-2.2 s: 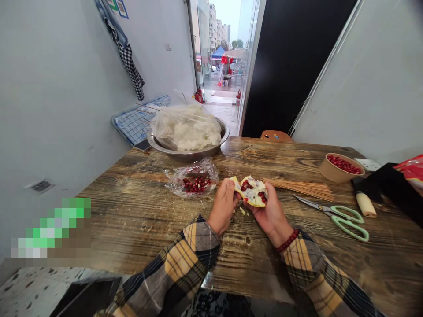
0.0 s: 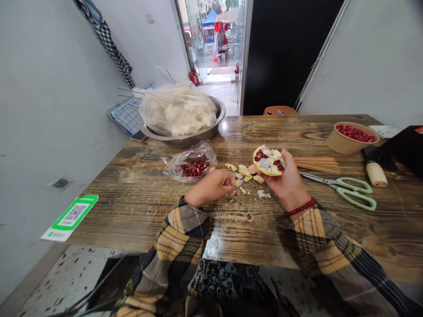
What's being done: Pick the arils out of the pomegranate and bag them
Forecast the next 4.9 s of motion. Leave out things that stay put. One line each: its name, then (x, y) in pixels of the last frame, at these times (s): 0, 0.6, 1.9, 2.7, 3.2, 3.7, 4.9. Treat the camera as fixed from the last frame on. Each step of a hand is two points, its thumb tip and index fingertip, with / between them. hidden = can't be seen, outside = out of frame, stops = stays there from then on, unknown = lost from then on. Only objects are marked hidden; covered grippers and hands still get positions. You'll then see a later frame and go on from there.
left hand: (235, 190)/(235, 191) (235, 181)/(235, 178) (230, 173)/(231, 176) (234, 179)/(235, 181) (196, 164)/(198, 163) unknown

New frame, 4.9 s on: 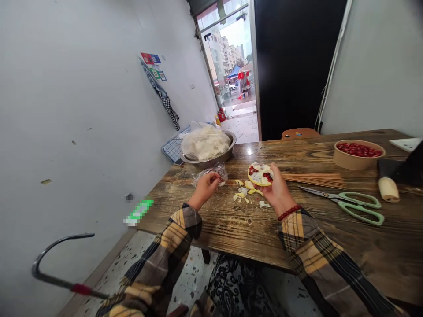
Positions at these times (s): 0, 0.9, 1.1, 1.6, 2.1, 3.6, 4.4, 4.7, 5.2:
opened pomegranate: (260, 174) (255, 178) (254, 181) (255, 184) (255, 184) (265, 175) (262, 178) (259, 179) (256, 177)
left hand: (219, 182)/(221, 179) (240, 171)/(243, 175) (243, 177)/(243, 178) (242, 181)/(242, 181) (237, 180)/(239, 180) (247, 189)/(248, 193) (237, 183)/(237, 183) (211, 176)/(216, 173) (227, 172)/(228, 173)
right hand: (270, 166)/(260, 166) (264, 167)/(252, 170) (261, 169)/(250, 172) (261, 171)/(251, 174) (260, 172)/(250, 175) (274, 165)/(262, 168) (269, 168)/(258, 171) (268, 168)/(258, 172) (264, 166)/(254, 171)

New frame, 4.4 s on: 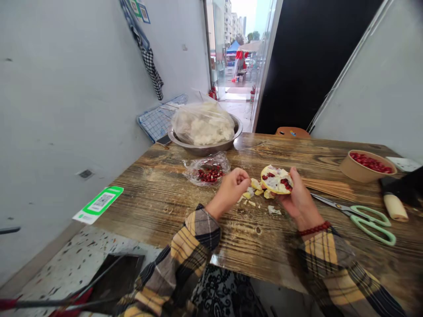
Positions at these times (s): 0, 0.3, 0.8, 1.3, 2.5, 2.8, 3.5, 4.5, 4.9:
opened pomegranate: (277, 180) (274, 180) (272, 178) (263, 177) (265, 185) (265, 185) (268, 183) (269, 182) (266, 185)
left hand: (248, 182)/(248, 182) (213, 169)/(218, 165) (240, 167)/(238, 168) (258, 175)/(254, 176) (253, 176)/(254, 185) (253, 177)/(255, 186) (254, 179)/(256, 184) (257, 180)/(261, 178) (256, 183)/(259, 185)
right hand: (288, 168)/(274, 171) (287, 168)/(275, 171) (285, 166)/(272, 170) (273, 170)/(263, 166) (275, 174)/(264, 173) (274, 176)/(264, 175) (277, 177)/(270, 175) (280, 172)/(270, 171) (274, 174)/(265, 174)

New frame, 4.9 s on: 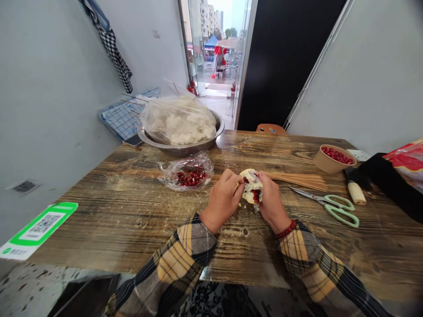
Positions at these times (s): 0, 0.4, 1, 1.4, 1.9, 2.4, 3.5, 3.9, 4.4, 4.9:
opened pomegranate: (252, 186) (250, 187) (257, 181) (253, 182) (251, 183) (252, 181) (243, 175) stops
left hand: (242, 184)/(244, 186) (242, 185)/(243, 187) (238, 182)/(238, 189) (246, 186)/(242, 189) (249, 187)/(240, 192) (245, 186)/(241, 191) (246, 179)/(245, 174) (249, 184)/(243, 176) (244, 180)/(243, 176) (240, 175)/(242, 174)
right hand: (259, 174)/(250, 174) (257, 175)/(249, 173) (267, 169)/(255, 170) (263, 172)/(254, 169) (262, 174)/(252, 170) (263, 172)/(254, 169) (255, 175)/(251, 172) (250, 180)/(249, 180) (259, 174)/(256, 179) (258, 172)/(255, 166)

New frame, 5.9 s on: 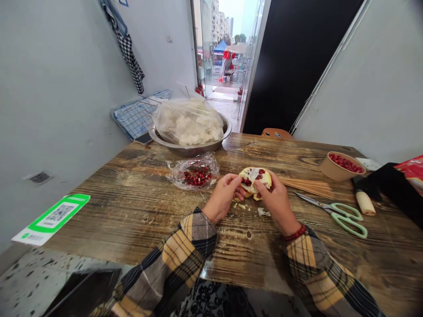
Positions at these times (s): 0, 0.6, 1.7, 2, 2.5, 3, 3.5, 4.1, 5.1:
left hand: (244, 177)/(243, 181) (240, 185)/(239, 184) (241, 186)/(241, 186) (241, 186)/(243, 185) (248, 181)/(248, 188) (247, 188)/(248, 186) (247, 182)/(249, 187) (246, 187)/(245, 187) (248, 189)/(249, 190)
right hand: (255, 181)/(258, 171) (246, 190)/(251, 173) (245, 190)/(250, 175) (252, 183)/(256, 173) (254, 182)/(255, 175) (248, 187)/(252, 174) (258, 179)/(256, 176) (253, 181)/(255, 174) (266, 172)/(259, 180)

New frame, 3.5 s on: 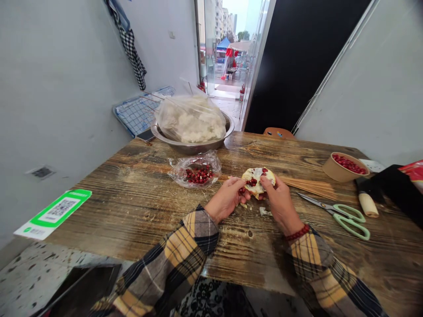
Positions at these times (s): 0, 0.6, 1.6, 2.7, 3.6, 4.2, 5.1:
single red aril: hidden hidden hidden hidden (256, 212) (256, 212) (270, 230)
left hand: (250, 181)/(252, 186) (248, 185)/(247, 186) (251, 188)/(251, 189) (258, 184)/(250, 186) (259, 187)/(253, 191) (250, 178)/(246, 184) (265, 236)/(266, 235)
right hand: (261, 178)/(259, 174) (256, 180)/(257, 173) (269, 171)/(261, 179) (261, 177)/(257, 179) (261, 177)/(257, 181) (271, 170)/(264, 180) (277, 169)/(270, 178)

